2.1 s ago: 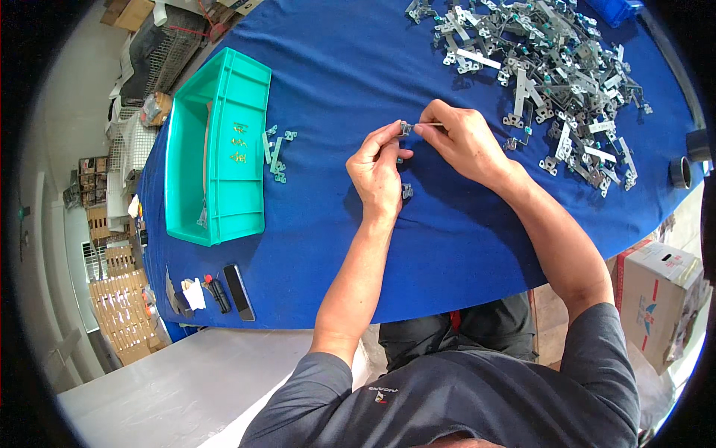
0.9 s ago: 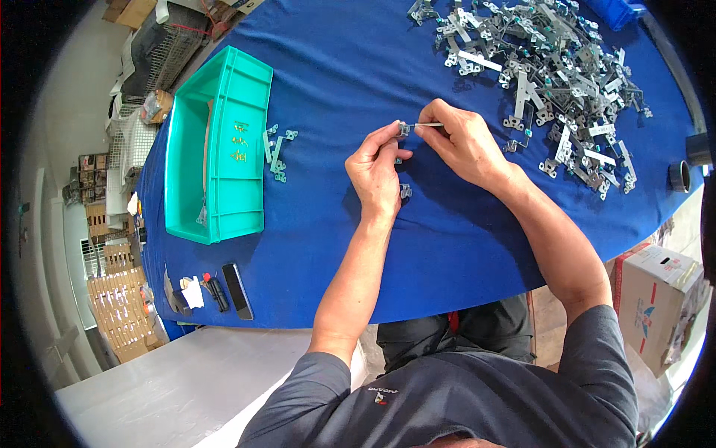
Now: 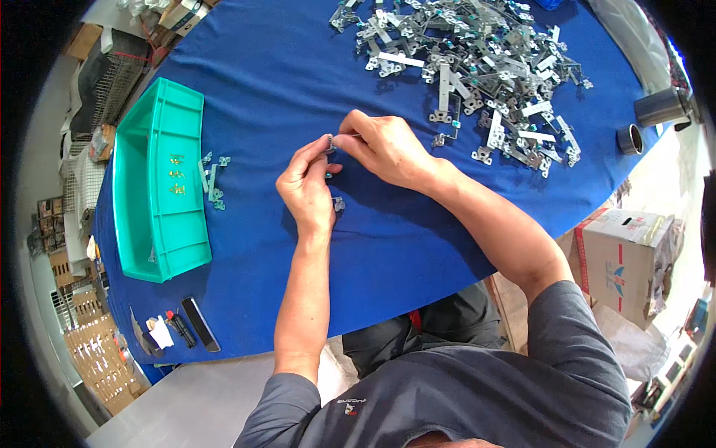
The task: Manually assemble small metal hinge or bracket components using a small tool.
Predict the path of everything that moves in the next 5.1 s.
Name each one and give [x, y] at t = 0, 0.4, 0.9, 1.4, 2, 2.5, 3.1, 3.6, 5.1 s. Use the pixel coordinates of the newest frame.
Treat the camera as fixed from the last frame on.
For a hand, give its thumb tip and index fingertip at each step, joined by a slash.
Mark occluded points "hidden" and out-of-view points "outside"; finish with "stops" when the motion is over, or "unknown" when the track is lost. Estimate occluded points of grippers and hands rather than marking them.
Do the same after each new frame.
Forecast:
metal hinge bracket: [331, 174] [335, 172] [334, 173] [335, 173] [331, 174] [327, 176] [321, 180] [304, 178] [201, 197]
left hand: [321, 154]/[327, 136] [321, 154]/[326, 136] [320, 154]/[325, 136] [321, 152]/[326, 135] [320, 151]/[323, 135] [325, 152]/[331, 135] [326, 151]/[335, 134] [303, 151]/[308, 133] [335, 144]/[340, 137]
right hand: [341, 142]/[352, 134] [343, 141]/[352, 134] [342, 144]/[352, 137] [340, 142]/[356, 140] [340, 142]/[353, 139] [345, 139]/[358, 136] [350, 138]/[361, 135] [353, 142]/[358, 136] [500, 133]/[523, 107]

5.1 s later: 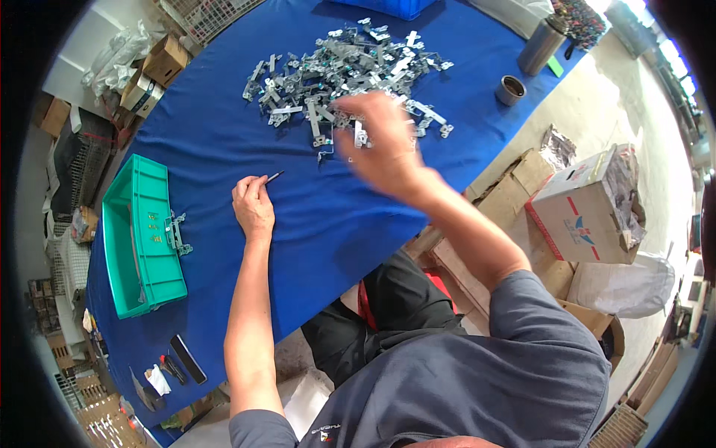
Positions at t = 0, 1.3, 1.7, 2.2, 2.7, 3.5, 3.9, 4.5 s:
steel thermos cup lid: [510, 91] [499, 95] [475, 192] outside outside outside outside hidden
right hand: [345, 132]/[345, 106] [484, 104]/[513, 87] [448, 223]/[472, 148] outside/[441, 432] outside outside outside unknown

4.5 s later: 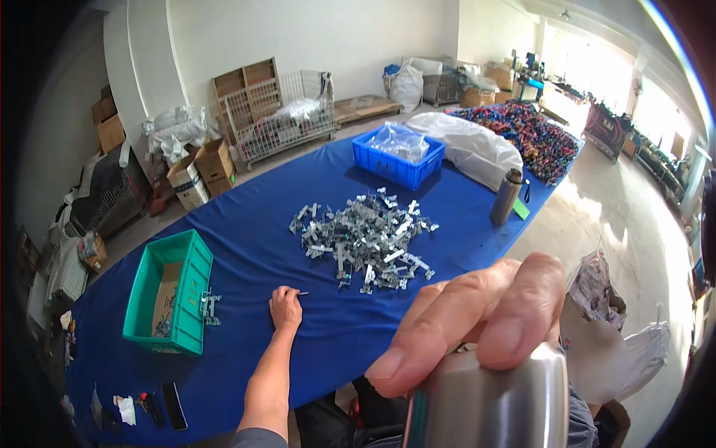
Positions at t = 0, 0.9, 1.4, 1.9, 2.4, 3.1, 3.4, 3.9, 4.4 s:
steel thermos cup lid: [490, 401] [569, 348] [528, 307] [522, 162] [516, 172] stops
right hand: [550, 376]/[506, 350] [626, 313]/[593, 269] [522, 305]/[536, 301] [519, 161]/[525, 151] [514, 168]/[522, 161] [511, 161]/[521, 154] [515, 157]/[527, 159] [512, 160]/[524, 157] [515, 163]/[522, 154]

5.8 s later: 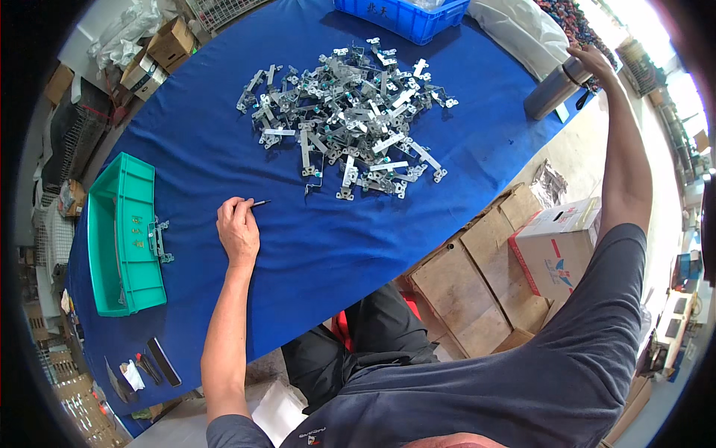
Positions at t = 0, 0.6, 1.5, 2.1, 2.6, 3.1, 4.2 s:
thin metal rod tool: [257, 204] [254, 207] [269, 199] [241, 219] [230, 215] [235, 204] [255, 183]
metal hinge bracket: [304, 150] [304, 150] [304, 150] [304, 150] [307, 141] [221, 154] [232, 221]
left hand: [248, 208]/[251, 201] [245, 210]/[248, 204] [259, 201]/[259, 197] [234, 219]/[229, 213] [313, 146]/[293, 123] [210, 160]/[201, 133] [227, 196]/[228, 195]
right hand: [567, 47]/[585, 55] [562, 50]/[582, 54] [567, 36]/[579, 39] [251, 226]/[247, 215] [237, 228]/[230, 211] [240, 208]/[239, 203] [253, 186]/[256, 183]

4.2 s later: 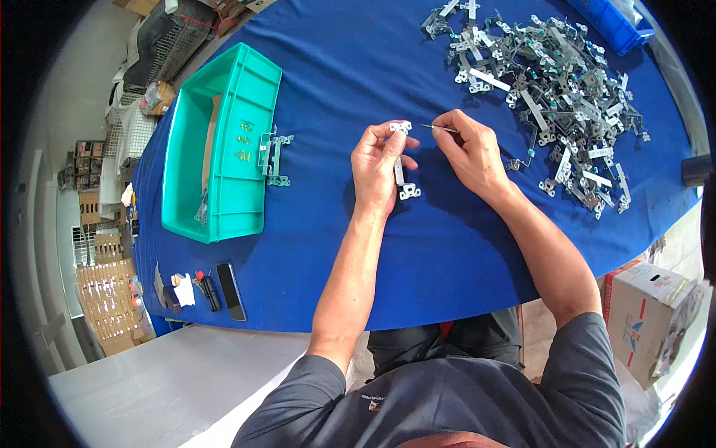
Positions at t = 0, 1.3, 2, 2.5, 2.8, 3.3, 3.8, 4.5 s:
thin metal rod tool: [441, 128] [429, 138] stops
left hand: [401, 130]/[400, 128] [407, 147]/[404, 132] stops
right hand: [439, 130]/[442, 127] [426, 142]/[431, 138] [428, 142]/[435, 137] [429, 142]/[435, 135] [429, 144]/[436, 138] [428, 142]/[437, 138] stops

